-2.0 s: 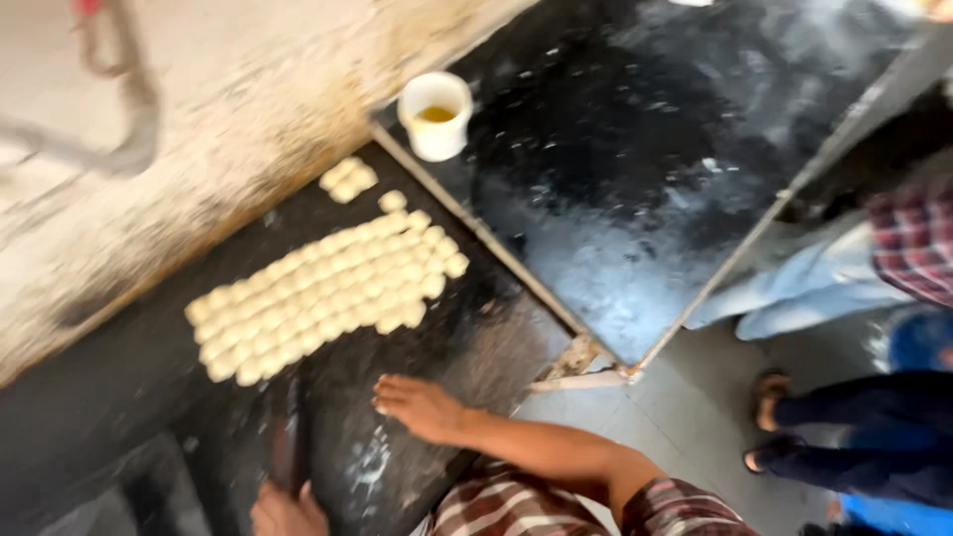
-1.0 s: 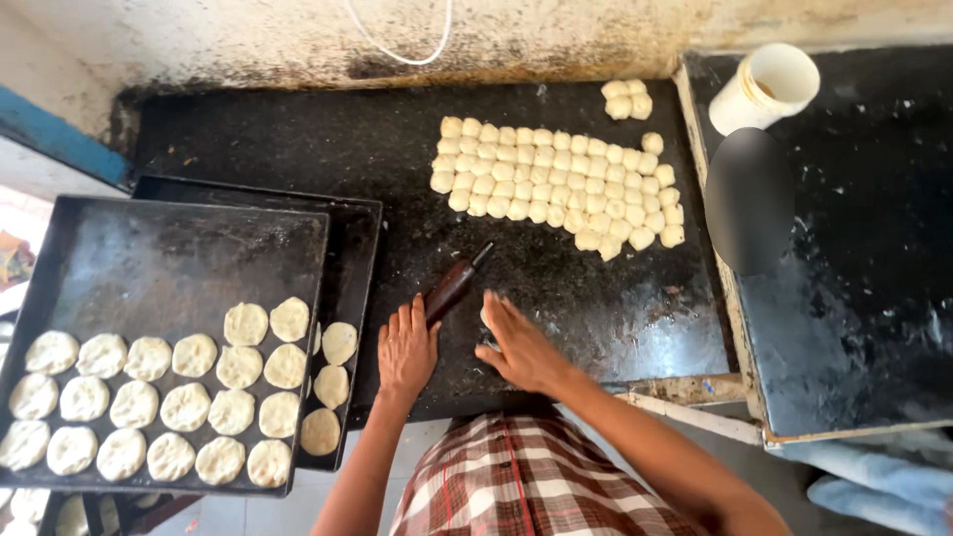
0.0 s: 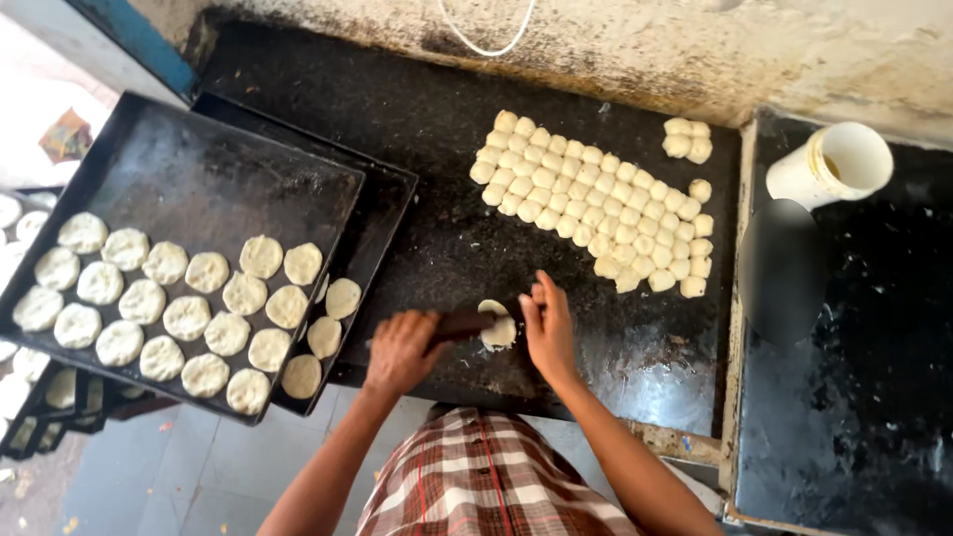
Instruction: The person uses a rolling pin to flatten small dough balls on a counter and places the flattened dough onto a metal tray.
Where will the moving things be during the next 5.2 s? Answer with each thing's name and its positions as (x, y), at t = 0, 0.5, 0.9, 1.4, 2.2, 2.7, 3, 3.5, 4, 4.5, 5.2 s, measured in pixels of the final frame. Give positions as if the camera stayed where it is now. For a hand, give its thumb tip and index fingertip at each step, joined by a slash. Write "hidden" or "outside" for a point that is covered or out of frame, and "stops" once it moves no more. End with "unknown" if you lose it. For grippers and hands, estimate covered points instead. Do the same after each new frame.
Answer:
dark wooden rolling pin: (459, 325) (451, 310) (445, 298) (443, 292) (438, 280) (440, 301) (472, 314) (440, 302) hidden hidden (432, 269)
small dough piece: (497, 326) (376, 328) (246, 223) (233, 227) stops
small dough piece: (608, 268) (608, 268) (608, 268) (608, 268) (543, 296) (494, 318) (489, 321) (492, 315) (279, 254) (187, 216) (187, 216)
small dough piece: (627, 280) (627, 280) (627, 280) (627, 280) (627, 280) (627, 280) (627, 280) (627, 280) (627, 280) (627, 280) (518, 298)
left hand: (446, 343)/(433, 311) (408, 334)/(394, 311) (419, 332)/(416, 311) (410, 342)/(404, 322) (430, 312)/(405, 285) (441, 324)/(410, 294) (470, 331)/(442, 301) (428, 325)/(407, 303) (412, 327)/(392, 301) (409, 339)/(410, 325) (424, 302)/(400, 278)
right hand: (520, 302)/(528, 283) (356, 320)/(357, 320) (215, 208)/(210, 213) (400, 251)/(412, 267) (537, 292)/(529, 274) (463, 377)/(477, 317) (507, 270)/(503, 260) (500, 291)/(509, 275) (265, 242)/(264, 242) (315, 243)/(307, 231) (536, 305)/(537, 281)

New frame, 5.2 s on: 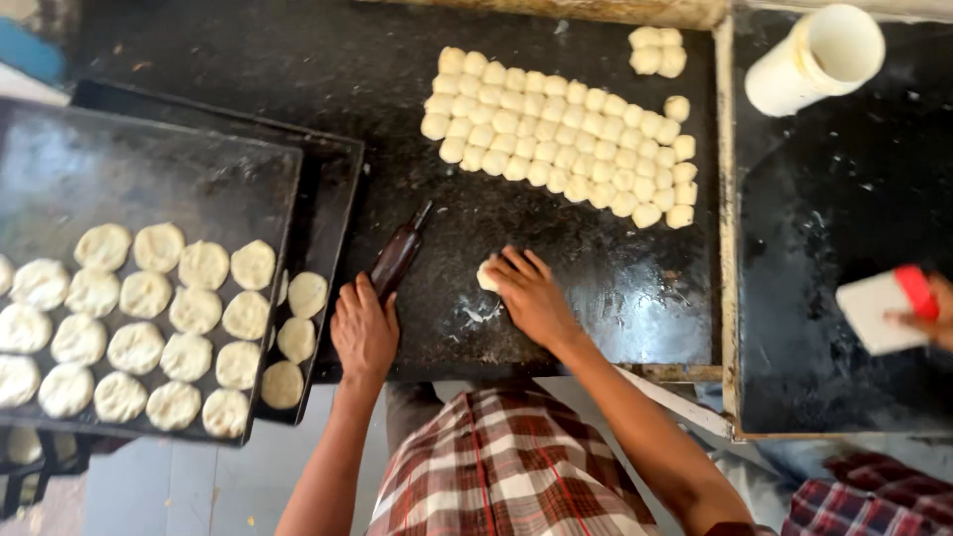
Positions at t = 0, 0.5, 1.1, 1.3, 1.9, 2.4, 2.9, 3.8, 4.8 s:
dark wooden rolling pin: (393, 262) (397, 275) (450, 301) (441, 288) (339, 307) hidden hidden (401, 246) (401, 246)
small dough piece: (490, 275) (481, 283) (466, 295) (466, 295) (442, 313) (10, 237) (54, 215) stops
small dough piece: (646, 214) (646, 214) (646, 214) (646, 214) (646, 214) hidden hidden (553, 270) (480, 252)
left hand: (393, 297)/(362, 277) (396, 303)/(365, 280) (449, 311)/(414, 289) (438, 289)/(405, 267) (379, 324)/(346, 307) (390, 338)/(383, 307) (383, 331)/(383, 310) (473, 370)/(431, 340) (426, 321)/(386, 269)
right hand: (509, 282)/(505, 258) (470, 312)/(446, 280) (471, 239)/(471, 233) (470, 231)/(470, 225) (438, 312)/(439, 303) (38, 238)/(1, 239) (242, 241)/(239, 229) (566, 280)/(541, 244) (498, 261)/(465, 251)

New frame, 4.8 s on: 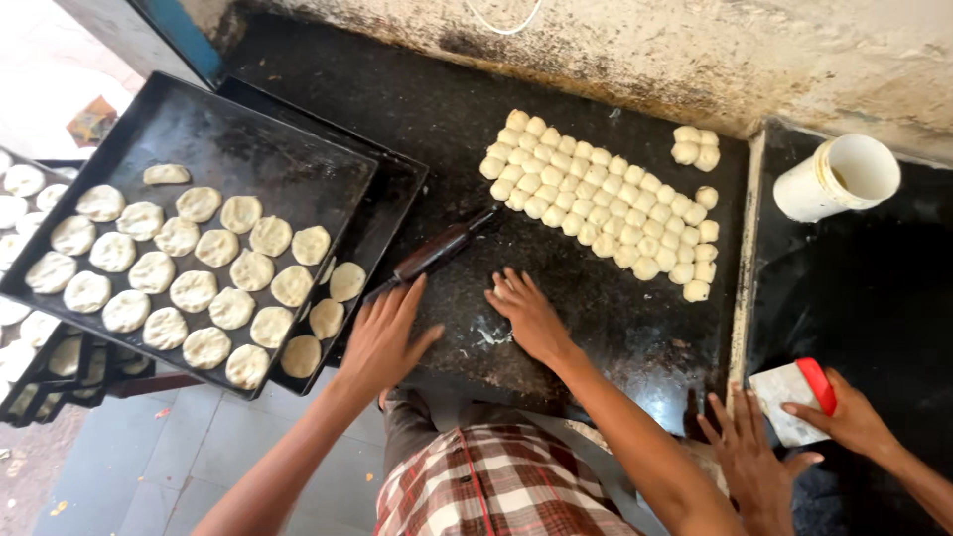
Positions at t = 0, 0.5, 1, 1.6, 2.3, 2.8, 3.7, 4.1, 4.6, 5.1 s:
dark wooden rolling pin: (432, 253) (441, 257) (474, 309) (408, 286) hidden hidden hidden (417, 289) (421, 286) (434, 286)
small dough piece: (499, 292) (475, 294) (490, 296) (479, 307) (69, 158) (121, 168) stops
small dough piece: (500, 189) (500, 189) (500, 189) (500, 189) (500, 189) (500, 189) (505, 182) (507, 179) (498, 237) (488, 297)
left hand: (437, 332)/(416, 277) (426, 294)/(418, 256) (462, 331)/(447, 293) (409, 318)/(384, 296) (403, 331)/(401, 303) (422, 341)/(425, 311) (393, 332)/(391, 305) (408, 323)/(389, 294) (412, 316)/(388, 291) (435, 314)/(408, 290)
right hand: (514, 303)/(486, 287) (481, 310)/(469, 267) (514, 269)/(509, 257) (477, 304)/(488, 294) (76, 178)/(51, 171) (164, 195)/(153, 175) (367, 203)/(379, 227) (506, 187)/(500, 171) (503, 272)/(491, 253) (459, 332)/(476, 298)

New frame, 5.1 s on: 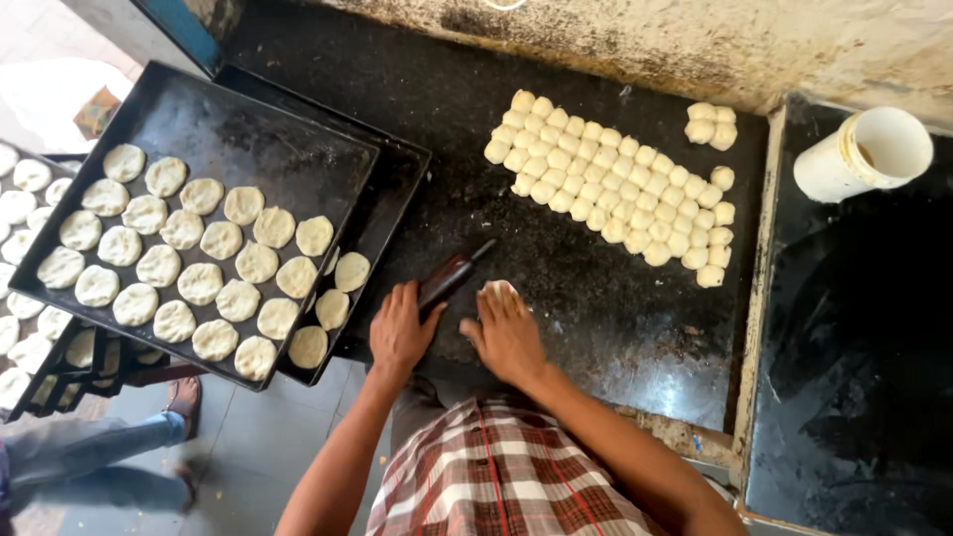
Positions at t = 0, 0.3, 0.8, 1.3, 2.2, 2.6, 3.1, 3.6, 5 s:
dark wooden rolling pin: (442, 283) (480, 300) (415, 279) (413, 286) (431, 283) (440, 281) (441, 278) (479, 302) hidden
small dough piece: (499, 292) (499, 308) (486, 307) (289, 235) (155, 133) stops
small dough piece: (542, 194) (542, 194) (542, 194) hidden hidden (554, 191) (533, 254) (512, 320) (172, 145)
left hand: (445, 310)/(417, 287) (478, 314)/(451, 283) (416, 309)/(389, 289) (407, 319)/(391, 291) (418, 340)/(427, 313) (421, 323)/(404, 288) (431, 315)/(407, 285) (470, 323)/(445, 296) (448, 325)/(447, 303)
right hand: (470, 328)/(486, 293) (514, 252)/(515, 246) (488, 297)/(495, 282) (278, 212)/(275, 220) (387, 213)/(404, 226) (558, 201)/(553, 180) (517, 286)/(497, 268) (527, 302)/(525, 282) (156, 145)/(140, 132)

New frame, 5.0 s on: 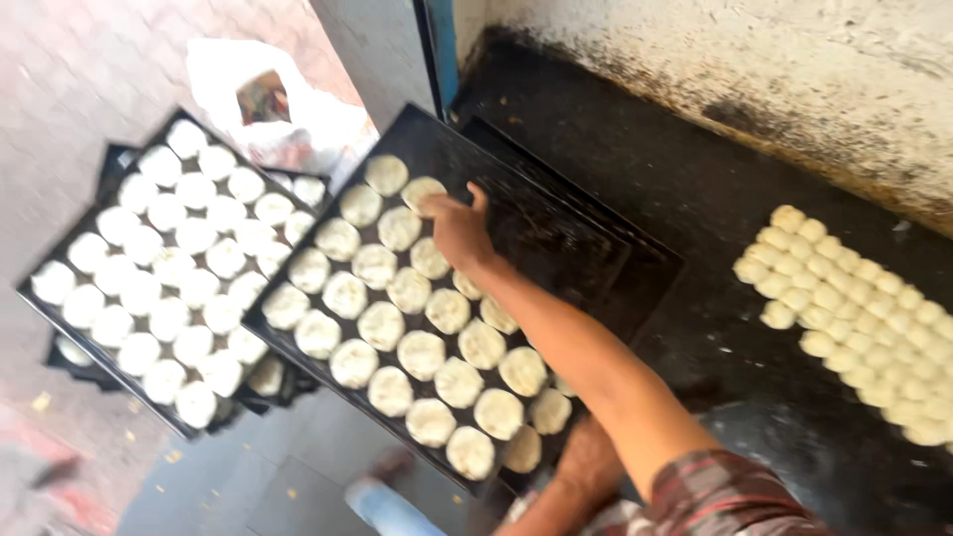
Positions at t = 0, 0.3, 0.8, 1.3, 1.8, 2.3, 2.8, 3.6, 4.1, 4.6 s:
dark wooden rolling pin: hidden hidden (707, 403) (731, 415) (771, 457) (769, 507) (734, 478) (683, 435) (727, 424) (727, 439)
small dough piece: (816, 344) (816, 353) (815, 368) (781, 409) (746, 452) (746, 452) (628, 404) (462, 217) stops
small dough piece: (777, 314) (777, 314) (777, 314) (777, 314) (777, 314) (777, 314) (777, 314) (777, 327) (752, 425) (714, 435)
left hand: (630, 434)/(629, 408) (621, 439)/(628, 420) (642, 423)/(626, 384) (663, 422)/(644, 388) (708, 446)/(684, 409) (691, 481)/(696, 440) (634, 447)/(617, 410) (631, 453)/(622, 412) (663, 433)/(639, 400) (660, 442)/(641, 409)
right hand: (429, 203)/(418, 187) (590, 307)/(601, 316) (818, 390)/(828, 369) (727, 425)/(720, 394) (771, 426)/(776, 404) (772, 452)/(780, 429) (638, 401)/(632, 399) (752, 320)/(775, 297) (777, 459)/(804, 424) (733, 478)/(748, 426)

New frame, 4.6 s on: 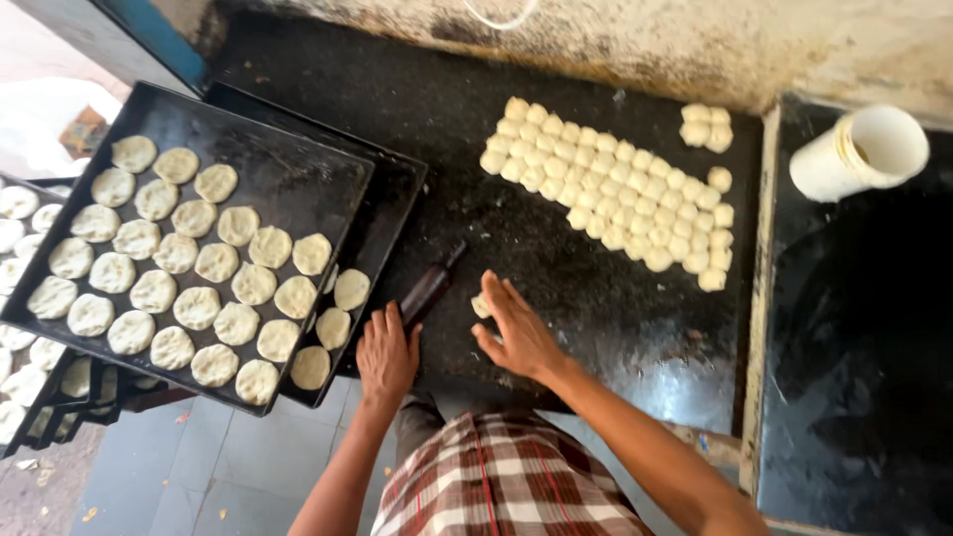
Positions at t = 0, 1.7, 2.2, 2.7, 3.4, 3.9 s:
dark wooden rolling pin: (423, 293) hidden hidden hidden (466, 284) (466, 284)
small dough piece: (482, 305) (597, 364) (630, 380) (550, 339) stops
right hand: (477, 331)/(479, 283) (602, 362)/(600, 353) (630, 377)/(628, 368) (673, 357)/(689, 351) (619, 287)/(593, 292) outside

